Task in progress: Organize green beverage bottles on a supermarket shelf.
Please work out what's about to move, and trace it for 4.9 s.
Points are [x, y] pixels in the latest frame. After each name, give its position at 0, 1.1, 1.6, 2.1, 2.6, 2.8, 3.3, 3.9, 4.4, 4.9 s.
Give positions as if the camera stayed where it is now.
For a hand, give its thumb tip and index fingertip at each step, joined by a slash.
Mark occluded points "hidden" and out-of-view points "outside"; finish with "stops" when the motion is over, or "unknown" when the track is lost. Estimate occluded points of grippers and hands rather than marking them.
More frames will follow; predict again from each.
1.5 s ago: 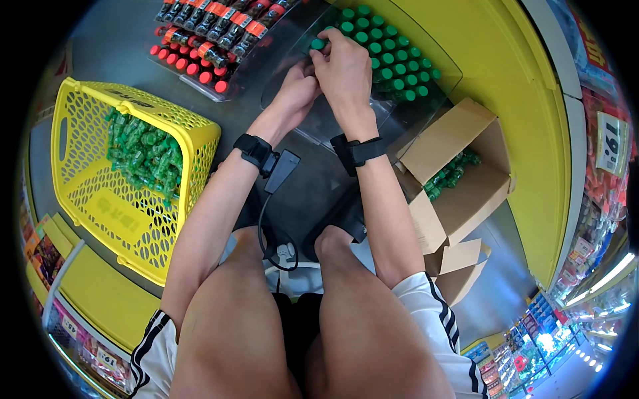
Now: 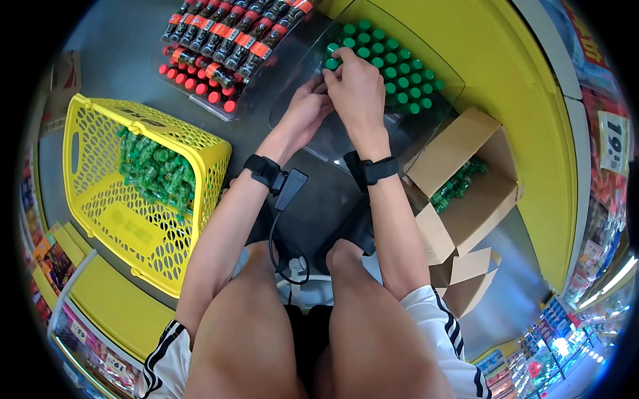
left hand: [335, 87]/[337, 74] [331, 81]/[335, 74] [328, 85]/[328, 81] [396, 123]/[403, 107] [480, 182]/[479, 174] [490, 184]/[489, 178] [474, 177]/[474, 175] [451, 165]/[462, 150] [452, 168]/[457, 159] [463, 167]/[464, 165]
right hand: [328, 69]/[336, 56] [330, 68]/[338, 57] [329, 67]/[339, 54] [403, 111]/[416, 96] [495, 182]/[502, 176] [499, 184]/[504, 178] [485, 168]/[480, 154] [470, 161]/[466, 143] [469, 149]/[469, 133] [464, 150]/[461, 134]

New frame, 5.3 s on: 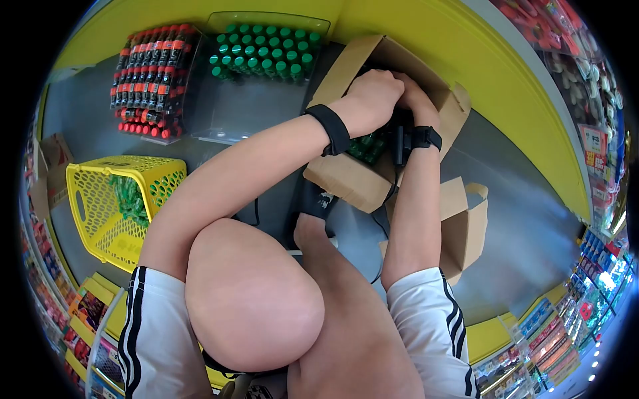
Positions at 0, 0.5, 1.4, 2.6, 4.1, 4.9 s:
small green bottle: hidden hidden [332, 91] [234, 83] [232, 76] [228, 74]
left hand: [383, 98]/[387, 95] [374, 103]/[385, 95] [289, 122]/[302, 83] [240, 92]/[234, 81] [241, 98]/[242, 75] [238, 102]/[237, 90]
right hand: [383, 90]/[379, 73] [387, 86]/[378, 82] [354, 79]/[354, 78] [221, 84]/[228, 74] [229, 74]/[231, 63] [217, 80]/[226, 72]

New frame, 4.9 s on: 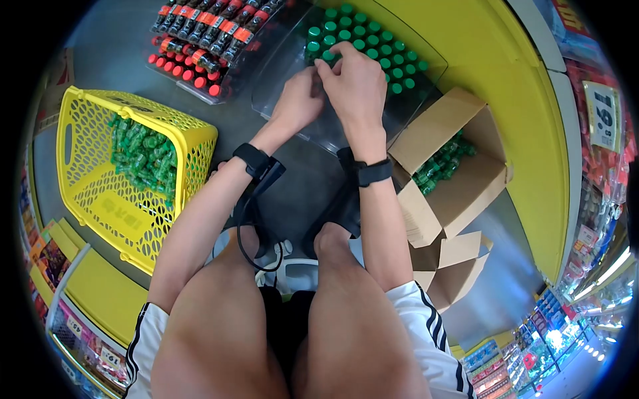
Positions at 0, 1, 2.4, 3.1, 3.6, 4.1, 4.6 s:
left hand: [320, 93]/[320, 79] [462, 175]/[465, 169] [444, 146]/[456, 149] [446, 154]/[452, 155] [436, 157]/[442, 159] [443, 163]/[446, 160] [460, 177]/[462, 176]
right hand: [321, 62]/[333, 57] [482, 150]/[482, 149] [465, 142]/[458, 132] [464, 140]/[449, 123] [460, 146]/[441, 129] [450, 139]/[437, 128] [452, 145]/[443, 137]

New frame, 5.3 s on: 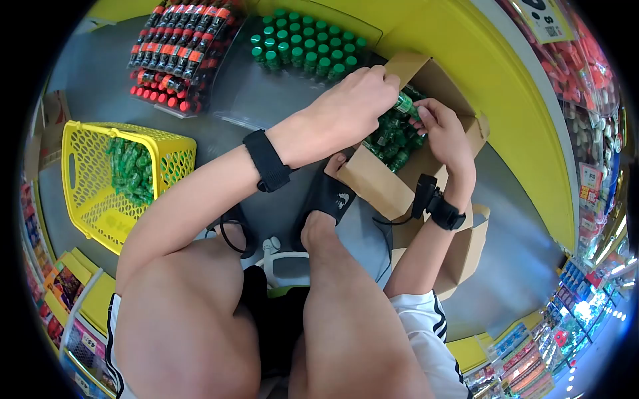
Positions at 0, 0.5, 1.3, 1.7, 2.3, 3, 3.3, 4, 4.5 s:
small green bottle: [406, 105] [342, 84] [289, 76] [286, 74] [288, 70] [290, 67] [290, 67] [287, 60] [289, 66]
left hand: [364, 99]/[389, 84] [320, 88]/[325, 69] [279, 83]/[281, 72] [290, 84]/[286, 72] [288, 83]/[292, 72] [291, 83]/[295, 69] [288, 83]/[292, 68] [285, 86]/[286, 79] [317, 85]/[322, 76]
right hand: [420, 107]/[413, 108] [350, 82]/[359, 78] [278, 71]/[285, 67] [276, 69]/[281, 60] [278, 65]/[287, 54] [283, 61]/[290, 52] [282, 62]/[289, 52] [278, 59]/[286, 47] [312, 58]/[316, 56]

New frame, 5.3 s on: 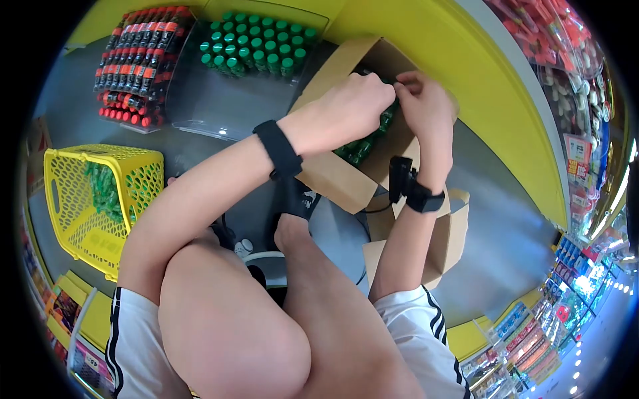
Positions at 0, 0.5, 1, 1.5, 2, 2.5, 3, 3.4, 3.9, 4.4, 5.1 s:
small green bottle: hidden hidden hidden hidden hidden hidden hidden hidden hidden [368, 99] [284, 70]
left hand: [371, 102]/[370, 100] [361, 97]/[372, 83] [356, 93]/[370, 71] [357, 89]/[362, 54] [353, 83]/[367, 56] [357, 84]/[370, 60] [369, 81]/[373, 76] [370, 85]/[373, 82] [365, 90]/[373, 89] [340, 97]/[337, 87] [271, 84]/[267, 62]
right hand: [401, 80]/[403, 75] [390, 87]/[384, 76] [387, 87]/[385, 86] [382, 82]/[377, 85] [380, 90]/[375, 94] [382, 84]/[381, 86] [389, 95]/[385, 91] [390, 95]/[385, 97] [386, 98]/[379, 95] [376, 105]/[368, 95] [309, 64]/[310, 54]

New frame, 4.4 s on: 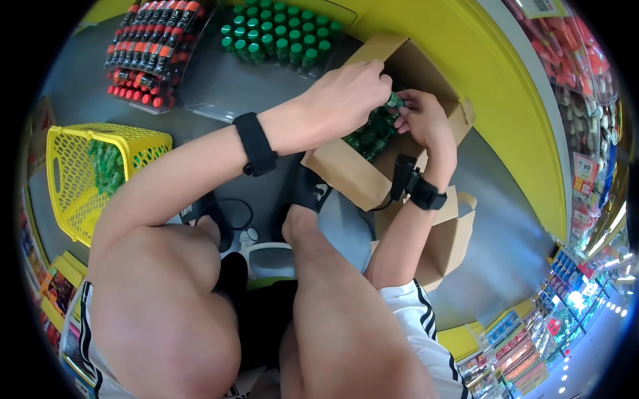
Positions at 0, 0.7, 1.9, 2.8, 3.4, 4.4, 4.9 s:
small green bottle: [395, 102] [320, 63] [267, 66] [271, 57] stops
left hand: [372, 97]/[369, 87] [304, 76]/[302, 53] [272, 75]/[267, 71] [280, 78]/[269, 61] stops
right hand: [401, 108]/[393, 97] [347, 61]/[348, 51] [262, 64]/[270, 55] [267, 55]/[274, 43] stops

